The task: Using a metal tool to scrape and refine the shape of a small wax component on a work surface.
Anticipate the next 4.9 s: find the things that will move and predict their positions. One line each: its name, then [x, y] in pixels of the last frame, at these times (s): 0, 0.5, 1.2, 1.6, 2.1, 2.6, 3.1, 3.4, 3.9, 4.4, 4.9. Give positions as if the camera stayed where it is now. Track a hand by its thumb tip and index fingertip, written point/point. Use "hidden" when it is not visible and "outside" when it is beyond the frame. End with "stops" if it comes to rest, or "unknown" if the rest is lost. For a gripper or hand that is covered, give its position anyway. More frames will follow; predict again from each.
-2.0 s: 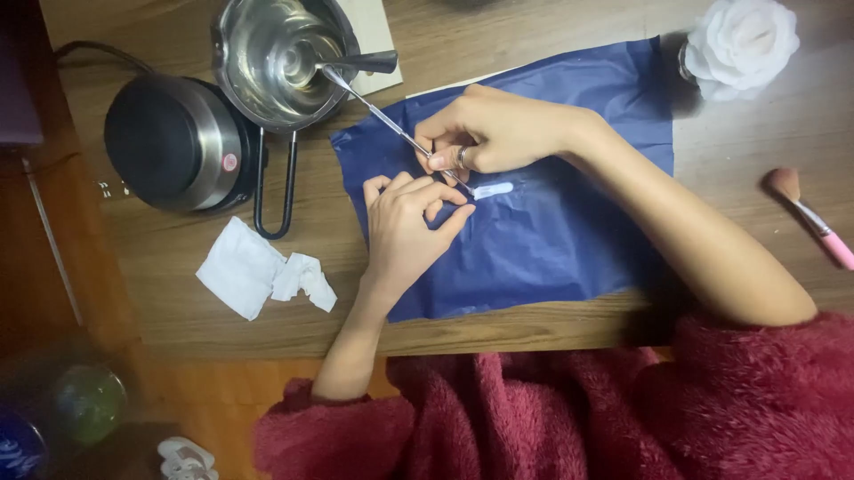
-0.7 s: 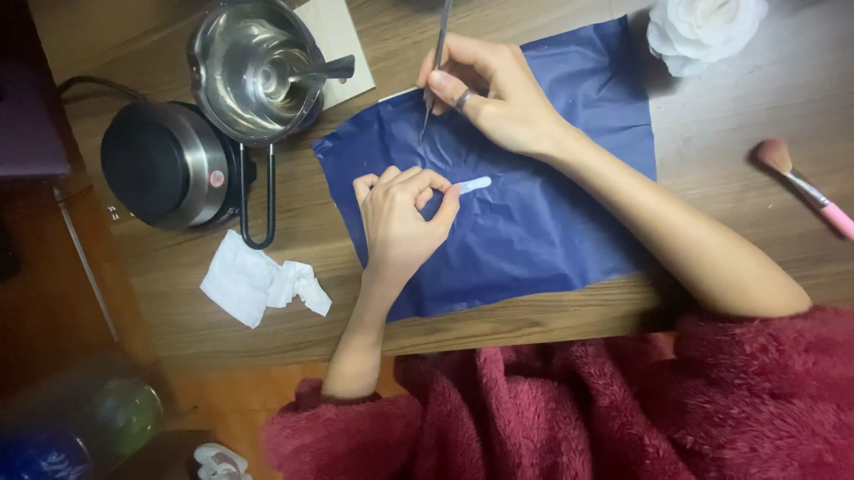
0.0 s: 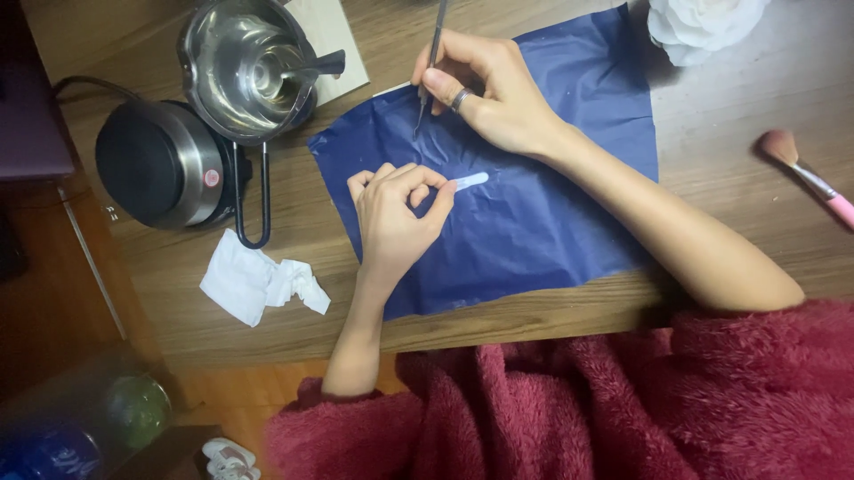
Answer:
slim metal sculpting tool: [434, 53] [432, 54] [358, 144] [360, 165] stops
left hand: [452, 184]/[442, 204] [452, 182]/[440, 206] [453, 210]/[431, 226] [451, 207]/[418, 229] stops
right hand: [422, 73]/[421, 85] [419, 77]/[421, 90] [400, 160]/[394, 171] [405, 172]/[392, 185] [410, 173]/[400, 194] [406, 174]/[395, 191] [406, 178]/[403, 192] [403, 174]/[397, 189] [408, 174]/[403, 189] stops

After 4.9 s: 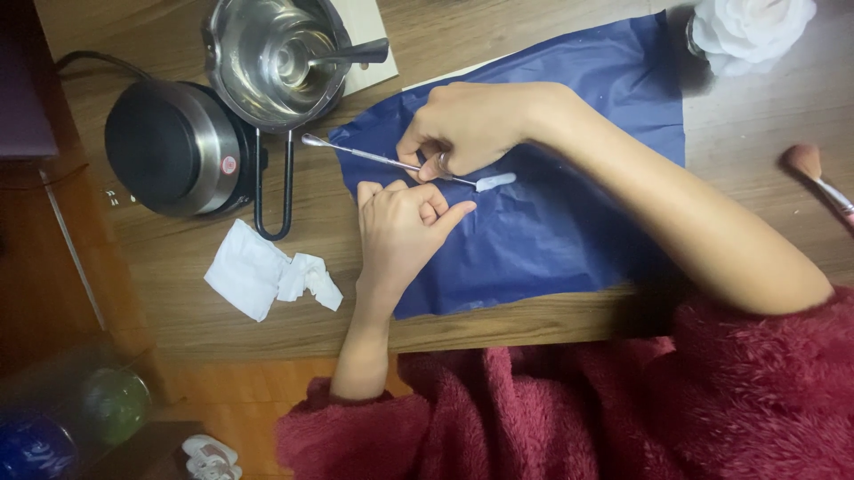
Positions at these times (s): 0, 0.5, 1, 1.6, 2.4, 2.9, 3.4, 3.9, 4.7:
left hand: [475, 206]/[436, 228] [475, 206]/[436, 228] [474, 205]/[438, 228] [474, 206]/[435, 228] [474, 205]/[437, 229] [475, 205]/[437, 229] [475, 205]/[436, 228] [478, 193]/[461, 208] [482, 187]/[472, 201]
right hand: [433, 172]/[435, 183] [434, 171]/[438, 183] [429, 169]/[431, 178] [427, 171]/[433, 179] [434, 169]/[439, 179] [430, 174]/[437, 179] [438, 167]/[438, 179] [436, 168]/[438, 179] [450, 159]/[437, 179]

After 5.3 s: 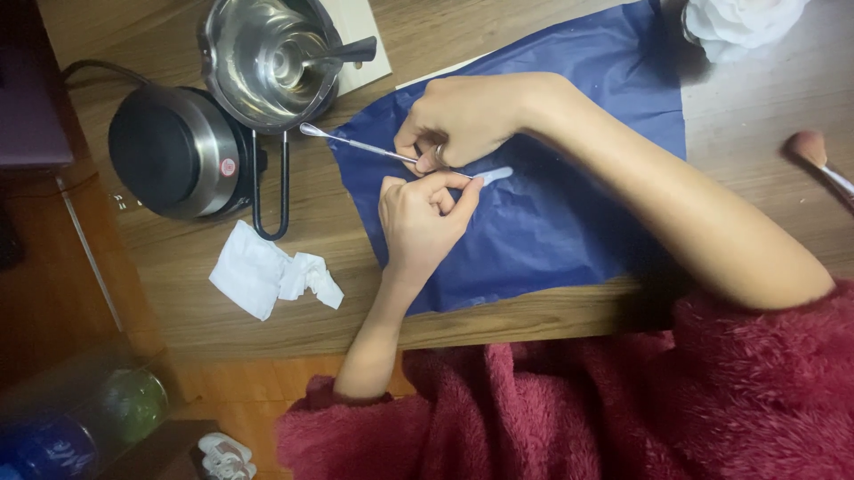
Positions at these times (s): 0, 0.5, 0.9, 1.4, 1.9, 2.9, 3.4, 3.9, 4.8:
slim metal sculpting tool: [390, 153] [391, 155] [391, 157] [391, 156] [388, 148] [394, 123] [403, 109] stops
right hand: [452, 153]/[432, 177] [449, 155]/[435, 178] [449, 156]/[441, 177] [446, 154]/[439, 178] [443, 150]/[429, 172] [469, 141]/[448, 149] [436, 139]/[449, 150] [443, 140]/[455, 148] [446, 140]/[461, 147]

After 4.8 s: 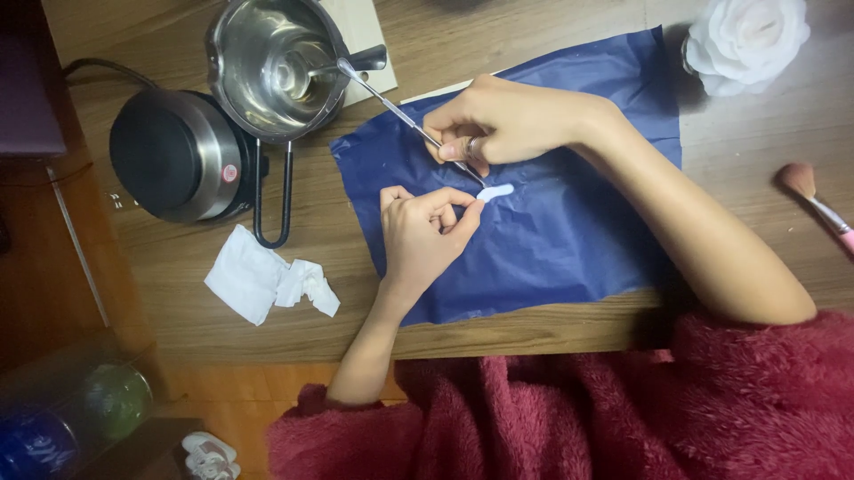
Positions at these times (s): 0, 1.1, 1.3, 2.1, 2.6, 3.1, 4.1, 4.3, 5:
slim metal sculpting tool: [414, 125] [424, 119] [425, 119] [431, 116] [427, 132] [440, 111] [560, 86] [563, 86] [568, 91]
right hand: [449, 155]/[465, 163] [463, 148]/[472, 160] [460, 148]/[474, 160] [479, 141]/[476, 157] [459, 159]/[469, 170] [467, 149]/[460, 153] [532, 121]/[544, 111] [532, 123]/[544, 115] [535, 132]/[546, 127]

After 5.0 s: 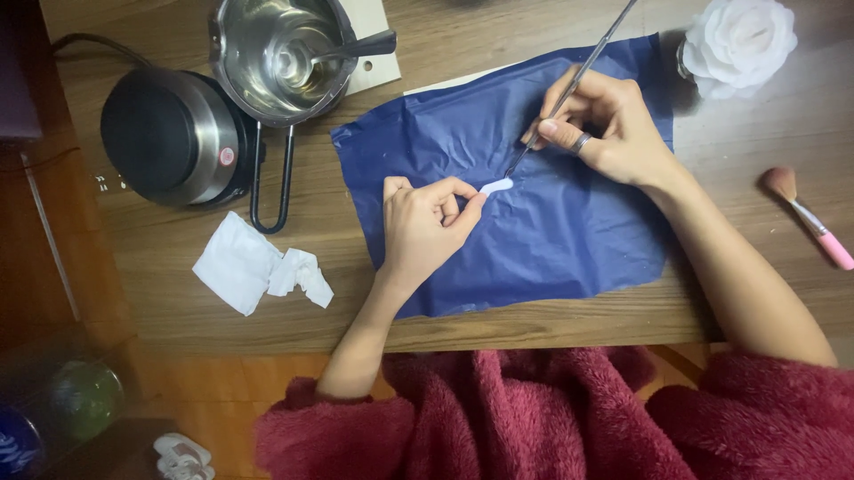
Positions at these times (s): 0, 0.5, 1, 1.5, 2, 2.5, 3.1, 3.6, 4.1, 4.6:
slim metal sculpting tool: [571, 85] [576, 87] [577, 86] [575, 84] [609, 98] [537, 144] [565, 210] [552, 284] [529, 281] [524, 275]
right hand: [537, 125]/[548, 121] [541, 125]/[553, 122] [543, 123]/[553, 119] [541, 123]/[553, 118] [541, 118]/[556, 111] [511, 141]/[500, 141] [556, 223]/[544, 194] [528, 273]/[527, 267] [504, 278]/[505, 259] [507, 275]/[500, 249]

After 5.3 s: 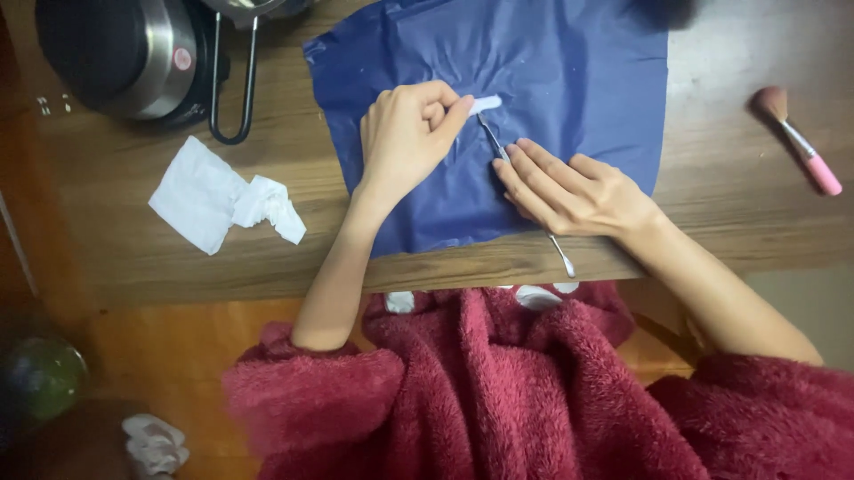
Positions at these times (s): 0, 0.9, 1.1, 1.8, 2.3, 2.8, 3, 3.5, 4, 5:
slim metal sculpting tool: [526, 195] [532, 197] [534, 196] [539, 196] [542, 193] [547, 192] [547, 190] [547, 187] [575, 155] [515, 100]
left hand: [469, 98]/[453, 129] [468, 95]/[456, 128] [469, 94]/[457, 125] [468, 95]/[455, 125] [470, 94]/[458, 127] [469, 95]/[457, 127] [467, 94]/[456, 126] [464, 94]/[467, 115] [452, 93]/[456, 109] [447, 130]/[457, 147]
right hand: [508, 194]/[497, 163] [514, 188]/[511, 159] [514, 189]/[514, 160] [521, 179]/[521, 159] [526, 180]/[526, 158] [525, 174]/[525, 157] [525, 172]/[525, 154] [536, 177]/[525, 153] [565, 145]/[551, 129] [549, 23]/[491, 62]

